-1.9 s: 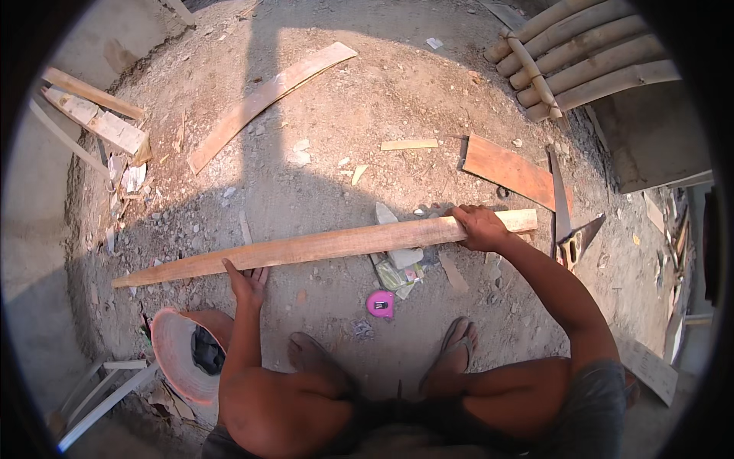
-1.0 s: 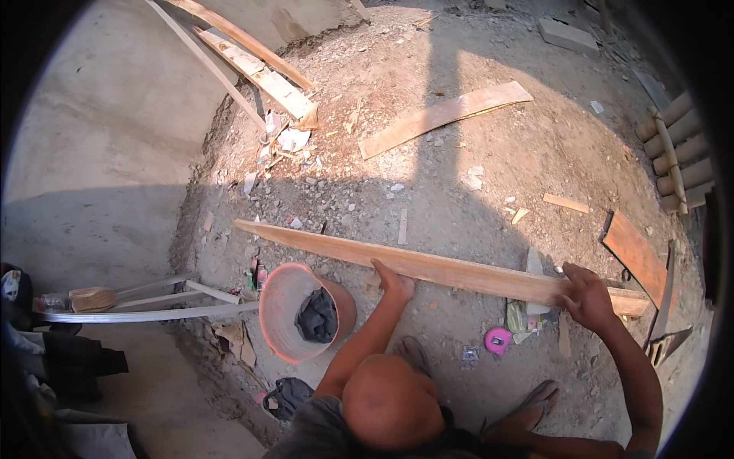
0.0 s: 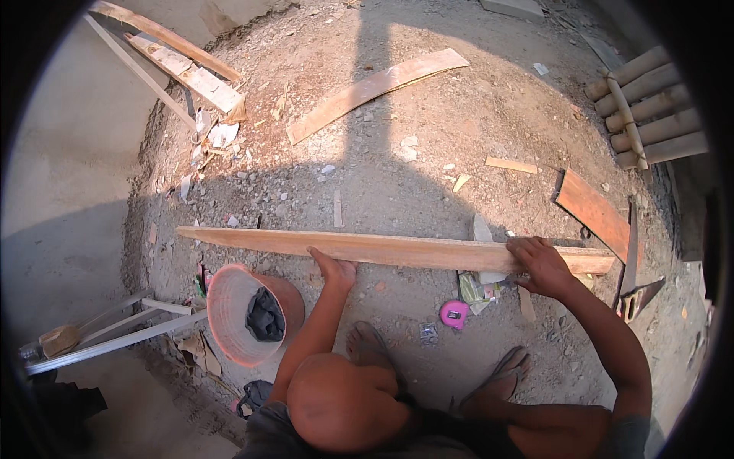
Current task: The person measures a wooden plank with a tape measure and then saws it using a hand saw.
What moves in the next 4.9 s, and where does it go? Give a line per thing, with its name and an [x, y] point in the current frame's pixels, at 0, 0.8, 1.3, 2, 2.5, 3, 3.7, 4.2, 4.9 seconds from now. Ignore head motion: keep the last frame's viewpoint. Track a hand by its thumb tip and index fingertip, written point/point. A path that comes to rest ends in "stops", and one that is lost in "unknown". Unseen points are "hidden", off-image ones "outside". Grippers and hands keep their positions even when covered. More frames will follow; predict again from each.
long wooden plank: [396, 250] [423, 243] [458, 244] [458, 244] [458, 244] [458, 244] [373, 222] hidden [176, 80]
pink tape measure: [454, 313] [454, 313] [453, 319] [452, 313] [476, 318] [507, 315] [519, 324] [509, 338] [509, 338]
left hand: [306, 246]/[329, 235] [442, 327]/[450, 300] [456, 335]/[465, 312] [448, 315]/[447, 313] [449, 319]/[440, 318] [456, 320]/[450, 314] [372, 239]/[375, 202] unknown
right hand: [517, 282]/[512, 248] [519, 273]/[513, 228] [498, 308]/[487, 286] [457, 332]/[451, 287] [464, 336]/[467, 307] [499, 331]/[507, 318] [509, 327]/[511, 312] [494, 309]/[497, 291] [501, 241]/[499, 207]

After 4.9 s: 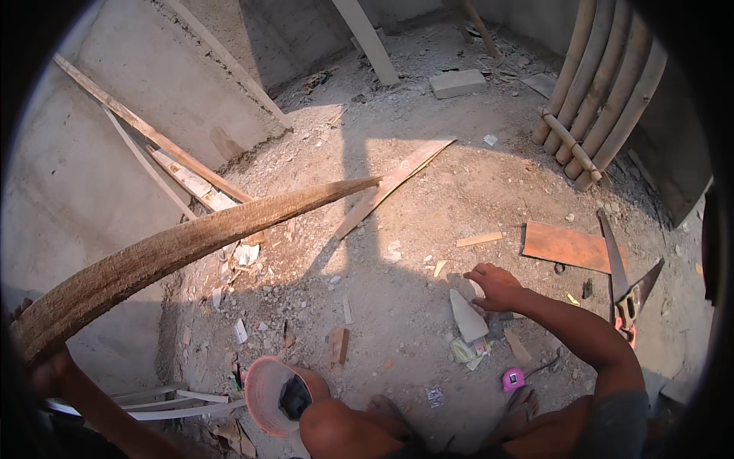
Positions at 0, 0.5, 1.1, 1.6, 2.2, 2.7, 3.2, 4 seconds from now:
long wooden plank: [241, 231] [306, 239] [337, 293] [369, 316] [408, 323] [395, 327] stops
pink tape measure: [513, 380] [513, 380] [513, 380] [513, 380] [513, 380] [511, 379] [511, 389] [473, 398]
right hand: [476, 303]/[468, 277] [479, 228]/[487, 186] [544, 289]/[541, 274] [546, 301]/[542, 288] [491, 317]/[486, 297] [521, 382]/[505, 365] [507, 397]/[511, 377] [463, 406]/[463, 382]

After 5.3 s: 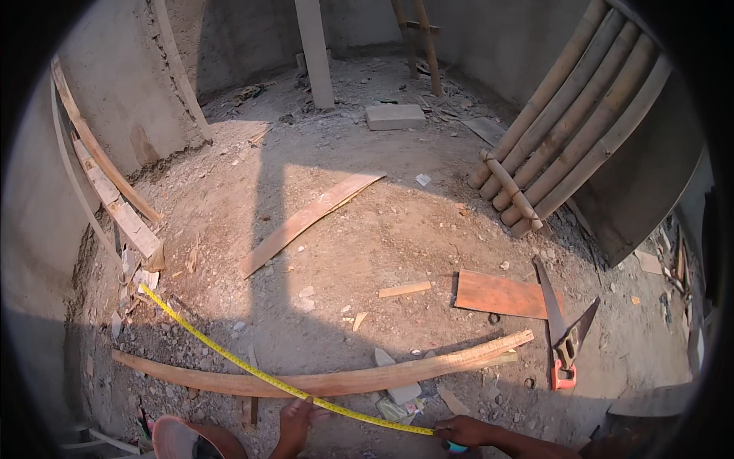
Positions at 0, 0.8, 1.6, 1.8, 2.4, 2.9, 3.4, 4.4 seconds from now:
long wooden plank: [327, 384] [327, 384] [327, 384] [327, 384] [327, 384] [327, 384] [327, 384] [366, 367]
pink tape measure: [455, 443] hidden [513, 377] [529, 375] [524, 374] [528, 374] [519, 377] [547, 331]
left hand: [299, 397]/[308, 397] [169, 376]/[173, 375] [202, 373]/[181, 366] [224, 370]/[208, 360] [192, 379]/[187, 362] [197, 379]/[192, 363] [202, 379]/[196, 365] [321, 395]/[310, 368]
right hand: [436, 435]/[433, 437] [513, 390]/[511, 397] [507, 365]/[506, 369] [514, 363]/[516, 369] [515, 358]/[519, 365] [520, 359]/[522, 365] [512, 362]/[514, 367] [540, 330]/[553, 326]

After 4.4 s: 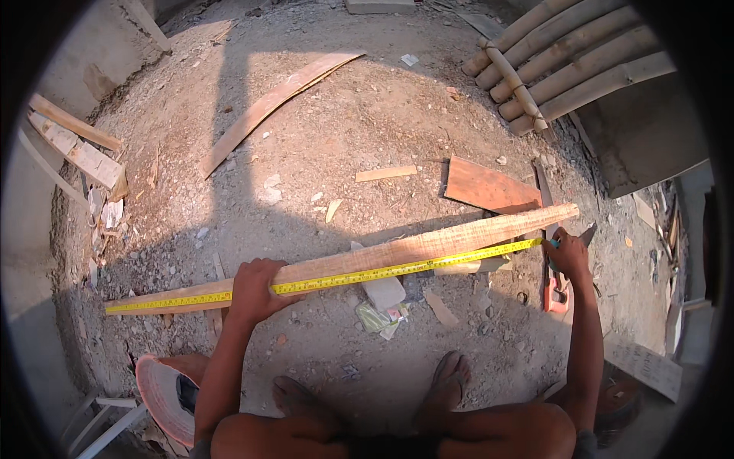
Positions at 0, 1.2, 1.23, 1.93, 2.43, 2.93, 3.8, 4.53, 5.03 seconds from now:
long wooden plank: [350, 264] [388, 266] [388, 261] [429, 250] [408, 252] [367, 265] [369, 269] [377, 271] [375, 270]
pink tape measure: [554, 244] [558, 241] [552, 238] [513, 271] stops
hand saw with wooden handle: [586, 236] [586, 236] [586, 236] [576, 248] [574, 249] [604, 262] [401, 378] [405, 370] [404, 371]
left hand: [298, 300]/[285, 269] [331, 274]/[324, 262] [332, 272]/[326, 260] [363, 270]/[348, 259] [378, 274]/[356, 263] [384, 270]/[365, 256] [388, 263]/[387, 233] [387, 260]/[379, 231] [386, 260]/[378, 231]
right hand: [543, 242]/[557, 240] [546, 239]/[553, 235] [545, 239]/[551, 235] [545, 274]/[559, 264] [555, 273]/[563, 264] [609, 327]/[605, 326] [415, 452]/outside [408, 427]/[419, 436] [409, 427]/[419, 438]

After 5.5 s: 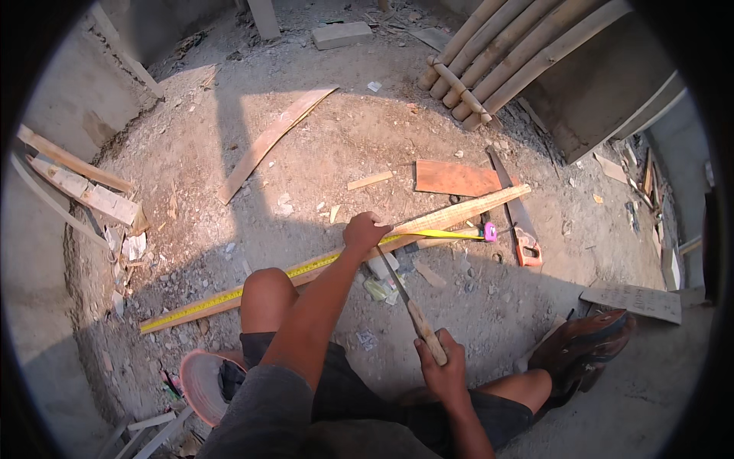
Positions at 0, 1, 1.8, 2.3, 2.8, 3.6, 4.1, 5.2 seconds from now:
long wooden plank: [361, 246] [343, 262] [359, 257] [363, 256] [361, 255] [363, 256] [358, 257] [350, 257]
hand saw with wooden handle: [403, 293] [410, 288] [405, 313] [405, 297] [395, 289] [391, 267] [385, 260] [474, 295]
left hand: [386, 230]/[375, 221] [384, 273]/[378, 262] [373, 245]/[362, 244] [372, 243]/[362, 244] [372, 243]/[362, 244] [372, 242]/[364, 245] [368, 242]/[363, 245] [370, 266]/[360, 243]
right hand: [420, 341]/[435, 354] [432, 338]/[445, 350] [417, 374]/[423, 376] [420, 355]/[427, 360] [409, 350]/[416, 355] [405, 313]/[416, 325] [400, 305]/[409, 315] [381, 281]/[401, 253]

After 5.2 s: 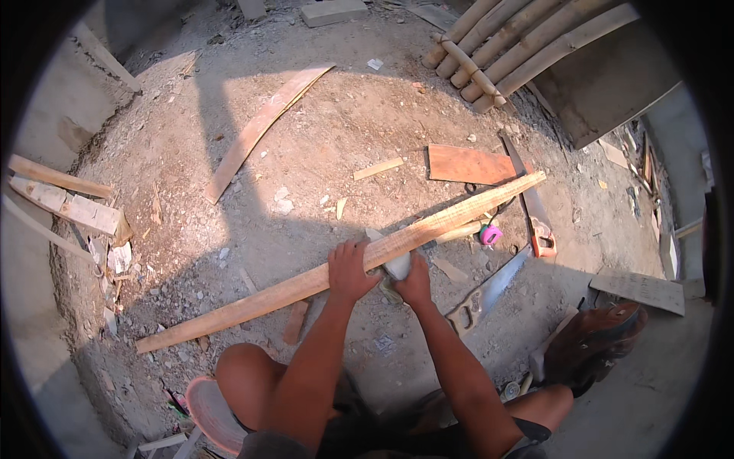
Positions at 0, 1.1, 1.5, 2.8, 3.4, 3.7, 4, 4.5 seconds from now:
long wooden plank: [358, 260] [348, 237] [350, 231] [347, 239] stops
hand saw with wooden handle: [490, 293] [492, 288] [493, 288] [381, 238] [381, 241] [378, 239] [378, 243] [374, 237]
pale pointed stone block: [395, 263] [360, 251] stops
left hand: [379, 268]/[367, 243] [357, 252]/[345, 226] [351, 249]/[340, 219] [357, 222]/[349, 225] stops
right hand: [389, 282]/[410, 250] [445, 322]/[457, 311] [449, 322]/[458, 312] [406, 299]/[411, 304] [414, 308]/[417, 317] [414, 307]/[422, 281] [410, 313]/[408, 283] [402, 303]/[400, 272]

